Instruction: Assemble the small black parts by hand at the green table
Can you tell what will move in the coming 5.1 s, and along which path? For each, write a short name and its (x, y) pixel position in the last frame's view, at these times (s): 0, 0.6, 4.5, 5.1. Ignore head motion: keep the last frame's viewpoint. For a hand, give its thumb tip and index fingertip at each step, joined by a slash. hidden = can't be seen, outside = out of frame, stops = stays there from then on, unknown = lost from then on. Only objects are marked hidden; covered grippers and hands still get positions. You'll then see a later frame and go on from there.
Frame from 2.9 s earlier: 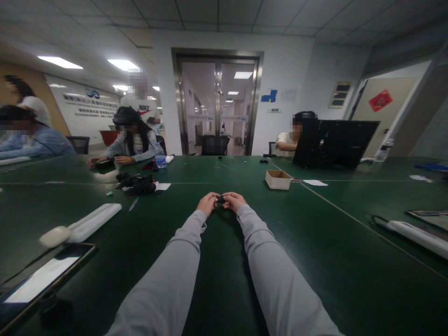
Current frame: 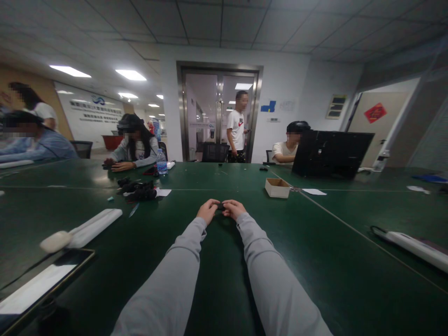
small black plastic part: (50, 315) (50, 315) (211, 203) (211, 207)

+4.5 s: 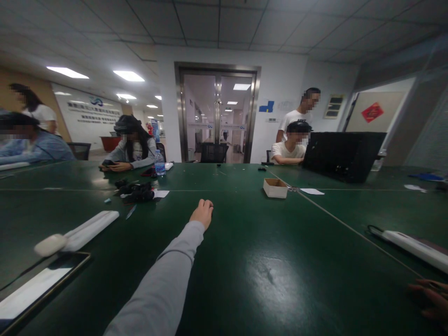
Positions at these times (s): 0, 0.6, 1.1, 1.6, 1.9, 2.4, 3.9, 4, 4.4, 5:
small black plastic part: (209, 204) (209, 208) (212, 207) (209, 203) (217, 203) stops
left hand: (212, 208)/(213, 207) (211, 210)/(212, 204) (214, 207)/(213, 203) (211, 200)/(208, 197) (218, 203)/(215, 201) (218, 205)/(216, 204) (217, 205)/(215, 203) (216, 202)/(214, 202) (214, 202)/(215, 203) (212, 204)/(216, 204)

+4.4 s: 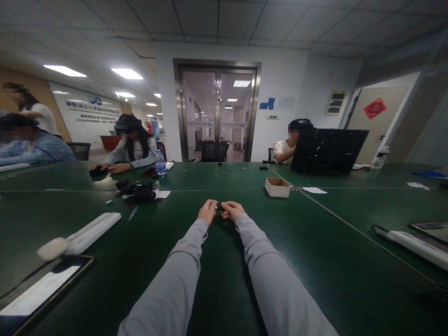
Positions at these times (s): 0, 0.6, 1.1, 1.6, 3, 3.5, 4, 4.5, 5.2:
right hand: (220, 203)/(222, 205) (220, 204)/(221, 205) (220, 204)/(221, 205) (220, 204)/(223, 205) (219, 210)/(223, 205) (220, 213)/(220, 207) stops

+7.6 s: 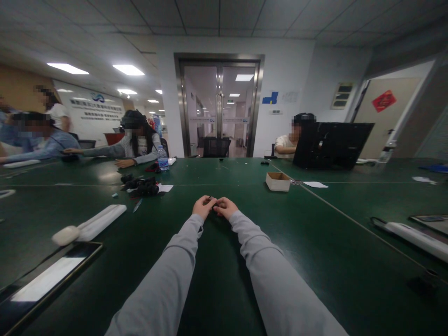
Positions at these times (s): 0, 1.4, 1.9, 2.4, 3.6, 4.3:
small black plastic part: (424, 282) hidden (280, 223) (228, 200) (221, 203) (221, 202)
small black plastic part: (213, 202) hidden hidden hidden (71, 303) (71, 303)

